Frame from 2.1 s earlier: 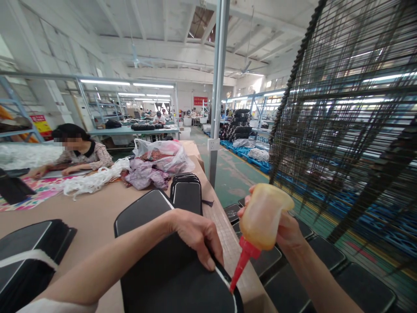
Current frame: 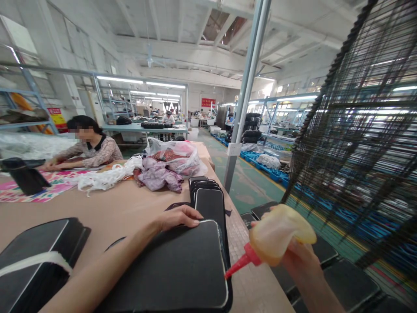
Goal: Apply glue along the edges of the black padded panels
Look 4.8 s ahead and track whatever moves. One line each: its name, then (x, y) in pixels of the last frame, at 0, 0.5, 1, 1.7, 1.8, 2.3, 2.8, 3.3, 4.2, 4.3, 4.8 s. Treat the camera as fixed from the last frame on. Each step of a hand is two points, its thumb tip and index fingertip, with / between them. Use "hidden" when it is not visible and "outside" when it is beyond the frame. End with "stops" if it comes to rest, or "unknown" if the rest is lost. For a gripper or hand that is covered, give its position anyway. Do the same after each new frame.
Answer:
black padded panel with white edging: (166, 274) (158, 261) (164, 248) (169, 242) (169, 242) (169, 242) (169, 244) (170, 246) (170, 251) (171, 250) (172, 246)
yellow glue bottle with red nozzle: (276, 237) (263, 234) (264, 233) (256, 230) (254, 230) (248, 229) (246, 231) (242, 234) (241, 239) (241, 240) (238, 243)
left hand: (201, 227)/(206, 228) (185, 218)/(192, 219) (184, 208)/(188, 208) (182, 206)/(184, 207) (182, 205)/(184, 207) (182, 204)/(181, 206) (182, 203)/(180, 206) (182, 204)/(180, 207) (183, 203)/(180, 204) stops
right hand: (289, 236)/(277, 208) (272, 233)/(268, 213) (269, 232)/(280, 216) (261, 231)/(273, 220) (258, 231)/(272, 220) (251, 229)/(265, 218) (250, 232)/(260, 219) (246, 234)/(254, 221) (245, 241)/(252, 227) (244, 241)/(252, 226) (243, 242)/(248, 227)

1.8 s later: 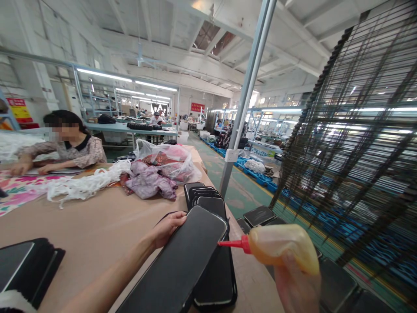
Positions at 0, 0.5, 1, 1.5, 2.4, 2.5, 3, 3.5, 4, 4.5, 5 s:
black padded panel with white edging: (179, 265) (178, 265) (177, 267) (177, 268) (175, 274) (176, 273) (177, 267) (176, 262) (174, 261) (171, 255) (170, 254)
yellow glue bottle with red nozzle: (277, 245) (270, 245) (267, 247) (263, 250) (263, 256) (263, 258) (260, 261) (257, 265) (255, 267) (255, 267) (260, 270)
left hand: (191, 219)/(190, 220) (190, 217)/(187, 219) (190, 216)/(186, 219) (189, 217)/(184, 219) (187, 215)/(184, 216) (187, 215)/(183, 216) (185, 213)/(182, 214) (182, 212)/(182, 212) (179, 211)/(180, 212) (170, 212)/(173, 209) (164, 213)/(168, 211)
right hand: (284, 247)/(293, 233) (276, 246)/(285, 231) (273, 248)/(279, 232) (271, 251)/(273, 235) (270, 259)/(271, 241) (269, 260)/(271, 240) (268, 261)/(266, 242) (264, 266)/(262, 243) (263, 267)/(260, 244) (262, 267)/(263, 248) (268, 272)/(269, 258)

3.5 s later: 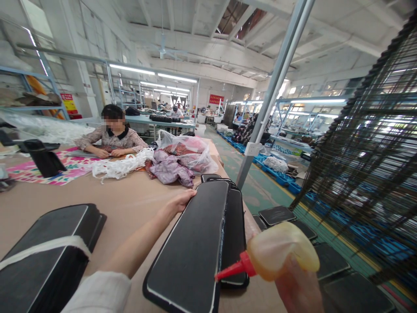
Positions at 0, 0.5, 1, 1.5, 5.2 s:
black padded panel with white edging: (195, 238) (193, 237) (190, 231) (189, 231) (217, 217)
left hand: (201, 197)/(200, 197) (198, 196)/(199, 196) (190, 195)/(193, 193) (184, 196)/(187, 194) (220, 201)/(229, 194)
right hand: (284, 253)/(282, 234) (283, 253)/(280, 234) (281, 254)/(283, 238) (288, 259)/(289, 249) unknown

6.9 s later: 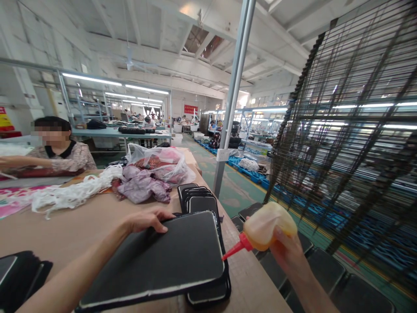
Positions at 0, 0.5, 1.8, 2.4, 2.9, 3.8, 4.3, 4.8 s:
black padded panel with white edging: (164, 258) (165, 256) (177, 254) (178, 255) (181, 255) (186, 252) (185, 250) (188, 247)
yellow glue bottle with red nozzle: (266, 228) (267, 230) (269, 238) (261, 242) (255, 244) (252, 248) (251, 249) (249, 251)
left hand: (166, 235)/(183, 228) (165, 236)/(181, 228) (173, 239)/(184, 232) (177, 237)/(185, 233) (181, 231)/(188, 228) (186, 223)/(189, 224) (186, 221)/(189, 222) (187, 218)/(188, 220)
right hand: (276, 226)/(271, 206) (276, 228)/(276, 212) (275, 238)/(280, 230) (266, 241)/(273, 232) (262, 242)/(266, 233) (259, 247)/(264, 235) (259, 249)/(264, 237) (256, 251)/(262, 236)

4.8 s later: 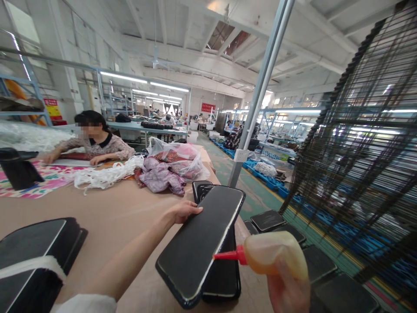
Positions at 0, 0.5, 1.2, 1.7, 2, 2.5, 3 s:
black padded panel with white edging: (204, 238) (205, 234) (201, 228) (199, 222) (206, 231) (225, 226) (282, 250)
yellow glue bottle with red nozzle: (269, 254) (266, 257) (259, 257) (262, 215) (259, 197) (284, 206) (388, 249)
left hand: (205, 211)/(205, 214) (205, 208)/(204, 211) (202, 205)/(199, 207) (200, 201)/(197, 203) (202, 213)/(206, 207) (218, 212)/(223, 204) (270, 230)/(275, 221)
right hand: (277, 255)/(283, 241) (274, 258)/(280, 243) (266, 255)/(267, 246) (268, 213)/(264, 210) (263, 198)/(268, 195) (291, 211)/(296, 206) (394, 261)/(410, 255)

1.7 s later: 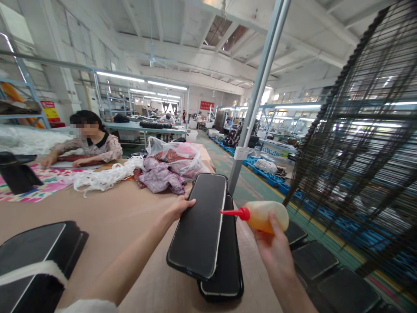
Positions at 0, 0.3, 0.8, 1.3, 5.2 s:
black padded panel with white edging: (200, 223) (207, 232) (226, 227) (284, 251) hidden
yellow glue bottle with red nozzle: (263, 216) (260, 197) (286, 205) (395, 249) hidden
left hand: (201, 202)/(198, 204) (202, 214)/(207, 207) (219, 213)/(224, 205) (272, 231)/(277, 221) (217, 205)/(212, 191)
right hand: (270, 213)/(265, 210) (265, 197)/(269, 194) (294, 210)/(298, 205) (402, 261)/outside unknown

